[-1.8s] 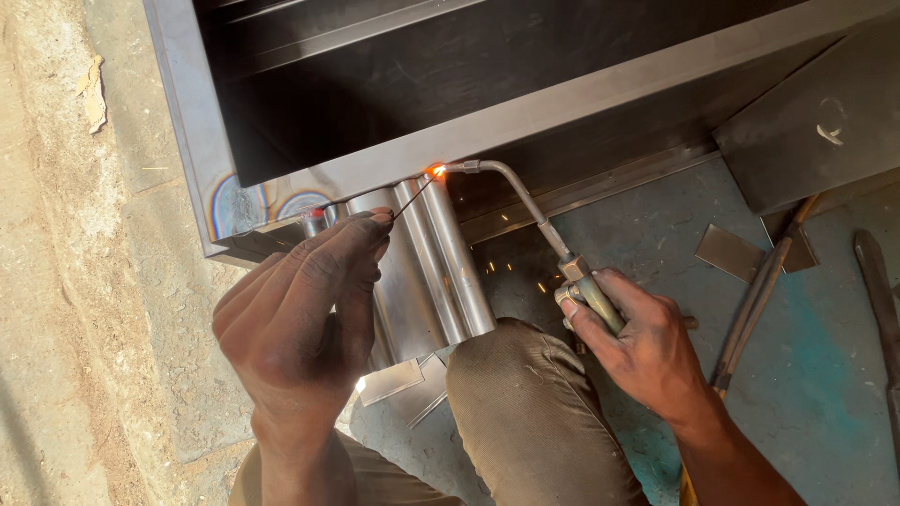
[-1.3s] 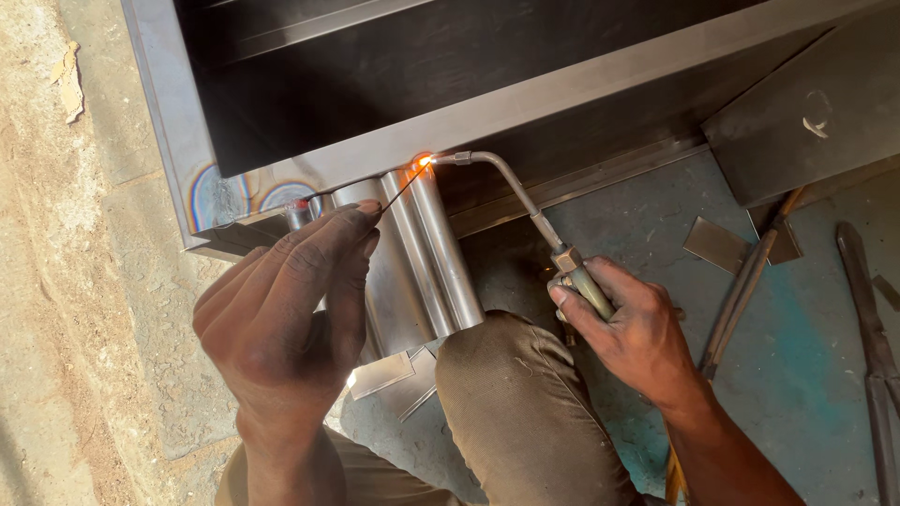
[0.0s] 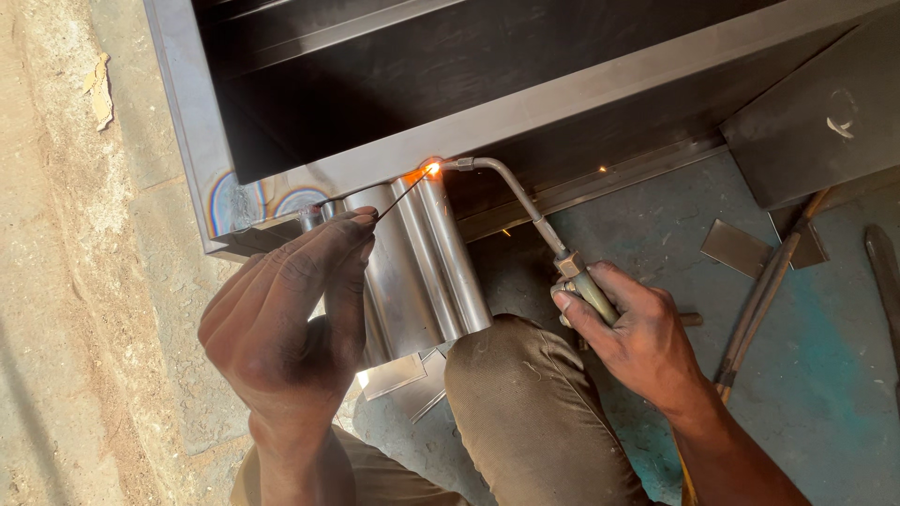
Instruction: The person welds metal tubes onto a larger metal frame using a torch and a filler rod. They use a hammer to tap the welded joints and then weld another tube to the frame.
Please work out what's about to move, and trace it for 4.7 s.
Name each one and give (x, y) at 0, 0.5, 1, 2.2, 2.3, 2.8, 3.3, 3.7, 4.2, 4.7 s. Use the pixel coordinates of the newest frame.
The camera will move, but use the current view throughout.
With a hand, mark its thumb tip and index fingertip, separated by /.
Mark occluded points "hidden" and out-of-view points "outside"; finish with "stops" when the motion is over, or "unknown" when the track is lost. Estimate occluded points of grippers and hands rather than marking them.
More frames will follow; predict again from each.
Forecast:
gas welding torch: (570, 266) (568, 266) (567, 265) (566, 268) (566, 268) (566, 269) (566, 268) (576, 266) (632, 235) (697, 193)
short filler rod: (401, 197) (402, 197) (399, 198) (398, 198) (396, 199) (395, 200) (391, 204) (390, 207) (373, 230) (378, 228)
left hand: (366, 231)/(362, 221) (366, 231)/(361, 220) (366, 232)/(361, 220) (368, 233)/(362, 219) (369, 233)/(362, 218) (369, 231)/(362, 216) (374, 230)/(364, 227) (365, 236)/(358, 230) (351, 277)/(343, 259) (342, 282)/(338, 271)
right hand: (563, 300)/(572, 286) (559, 301)/(568, 285) (560, 302)/(570, 285) (556, 304)/(568, 295) (558, 304)/(568, 295) (557, 304)/(567, 296) (556, 305)/(568, 295) (565, 316)/(582, 284) (614, 290)/(634, 236) (667, 254)/(684, 222)

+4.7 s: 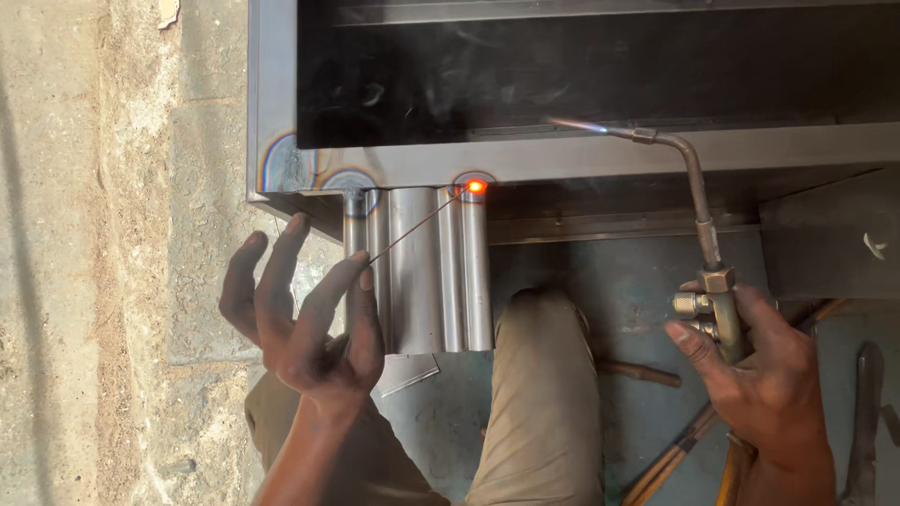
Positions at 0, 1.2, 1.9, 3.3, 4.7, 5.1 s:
gas welding torch: (717, 280) (594, 327) (599, 331) (600, 335) (730, 282) (726, 235)
short filler rod: (412, 229) (424, 234) (425, 237) (431, 234) (421, 233) (421, 233)
long filler rod: (193, 165) (193, 165) (193, 165) (193, 165) (279, 390) (84, 360)
left hand: (364, 270)/(364, 259) (401, 289)/(390, 276) (398, 288)/(388, 282) (409, 292)/(398, 279) (303, 417)/(290, 427) (193, 451)/(223, 419)
right hand: (671, 327)/(696, 302) (564, 374)/(594, 332) (565, 376)/(595, 339) (563, 384)/(593, 346) (708, 253)/(712, 241) (686, 283)/(668, 265)

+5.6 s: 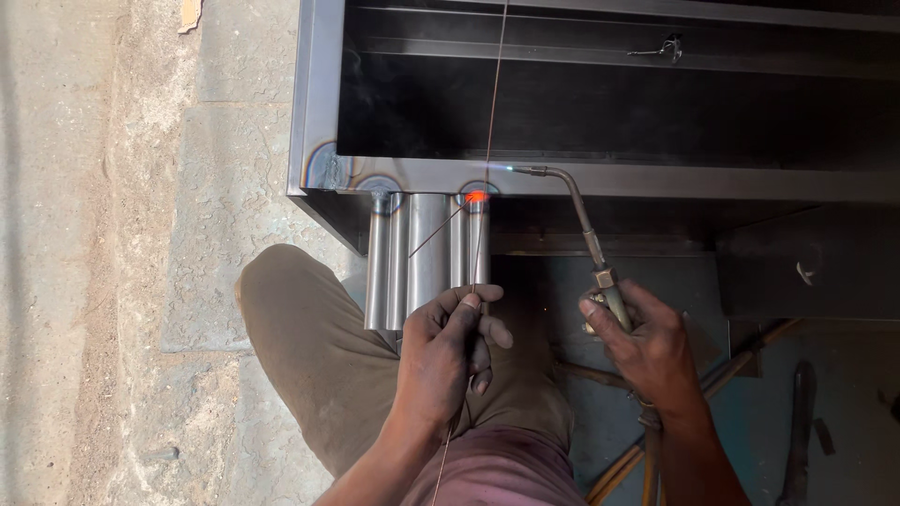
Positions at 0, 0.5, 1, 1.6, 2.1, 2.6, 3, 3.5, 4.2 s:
gas welding torch: (605, 278) (582, 263) (577, 246) (582, 249) (582, 252) (598, 252) (644, 256) (574, 339) (560, 352)
long filler rod: (478, 246) (484, 224) (495, 208) (498, 214) (497, 218) (493, 238) (135, 63) (258, 355) (283, 366)
left hand: (469, 294)/(499, 295) (475, 267)/(501, 262) (487, 249)/(513, 243) (492, 254)/(515, 246) (489, 258)/(511, 251) (480, 259)/(485, 231) outside (266, 348)/(267, 324) (294, 349)/(293, 337)
right hand: (586, 304)/(593, 304) (570, 289)/(579, 292) (565, 271)/(570, 273) (570, 275)/(575, 277) (570, 277)/(577, 279) (582, 278)/(587, 279) (622, 283)/(626, 288) (562, 376)/(567, 354) (548, 391)/(557, 361)

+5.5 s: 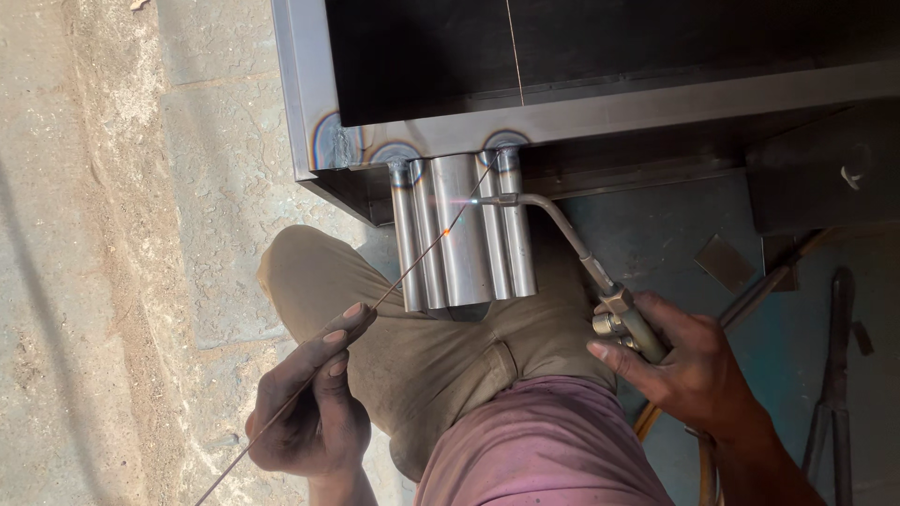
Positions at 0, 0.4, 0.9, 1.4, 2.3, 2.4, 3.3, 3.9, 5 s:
gas welding torch: (617, 301) (603, 326) (610, 321) (639, 284) (618, 262) (613, 264) (625, 268) (624, 270) (620, 274)
short filler rod: (471, 195) (471, 195) (471, 195) (471, 195) (470, 198) (468, 198) (510, 193) (513, 196) (527, 158)
long filler rod: (337, 349) (339, 345) (337, 348) (339, 346) (351, 332) (354, 333) (495, 339) (488, 355) (434, 310)
left hand: (328, 344)/(328, 337) (326, 344)/(326, 337) (324, 344)/(325, 336) (323, 345)/(324, 337) (326, 356)/(325, 346) (328, 362)/(325, 351) (485, 430)/(518, 421) (448, 474)/(484, 443) (370, 403)/(359, 353)
right hand: (598, 350)/(611, 314) (593, 383)/(597, 329) (596, 376)/(602, 325) (612, 335)/(628, 298) (594, 309)/(611, 286) (591, 309)/(608, 284) (603, 300)/(617, 300) (605, 301)/(622, 301) (601, 305)/(619, 294)

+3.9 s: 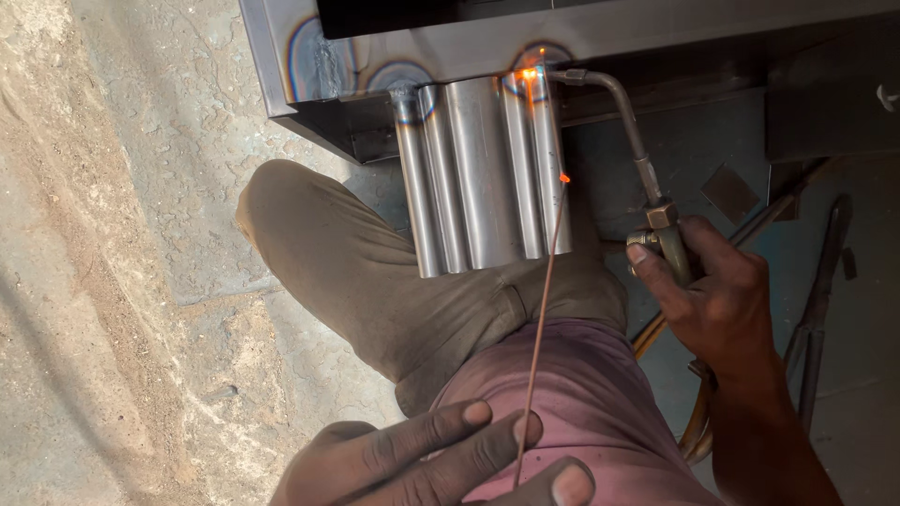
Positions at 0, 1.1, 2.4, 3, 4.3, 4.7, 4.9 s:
gas welding torch: (661, 215) (655, 220) (622, 207) (605, 202) (703, 185) (688, 193) (698, 191)
short filler rod: (551, 132) (561, 80) (484, 108) (484, 108) (481, 112) (465, 107) (465, 108)
long filler rod: (539, 337) (462, 279) (260, 343) (240, 349) (276, 314) (241, 333) (229, 313)
left hand: (500, 478)/(543, 445) (395, 391)/(378, 337) (219, 385)/(242, 349) (219, 358)/(239, 322) (202, 380)/(239, 343) (202, 356)/(196, 345) (200, 324)/(193, 323)
right hand: (638, 251)/(655, 249) (633, 254)/(652, 241) (629, 252)/(615, 219) (603, 249)/(601, 224) (681, 233)/(678, 205) (666, 234)/(676, 218) (679, 243)/(672, 220)

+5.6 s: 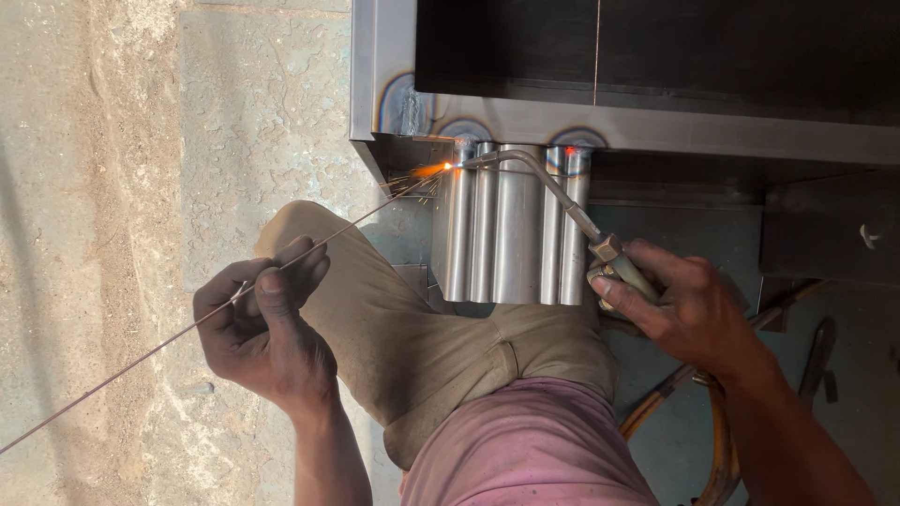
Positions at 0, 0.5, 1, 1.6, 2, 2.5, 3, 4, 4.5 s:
gas welding torch: (606, 247) (657, 241) (696, 253) (702, 254) (704, 251) (703, 256) (690, 255) (650, 252) (638, 251)
short filler rod: (509, 173) (508, 190) (499, 187) (495, 180) (501, 140) (521, 152) (494, 171) (498, 164) (471, 164)
long filler rod: (260, 281) (258, 277) (267, 273) (267, 288) (291, 271) (341, 295) (304, 326) (322, 327) (286, 322)
left hand: (266, 266)/(256, 261) (266, 263)/(256, 258) (266, 262)/(252, 256) (252, 282)/(239, 283) (255, 290)/(233, 284) (287, 334)/(266, 326) (246, 375)/(226, 372) (252, 376)/(235, 366) (189, 369)/(245, 344)
right hand: (600, 289)/(613, 278) (640, 292)/(646, 264) (678, 289)/(687, 288) (684, 298)/(687, 280) (692, 296)/(677, 280) (687, 293)/(693, 284) (677, 299)/(666, 284) (639, 290)/(648, 289) (626, 289)/(637, 290)

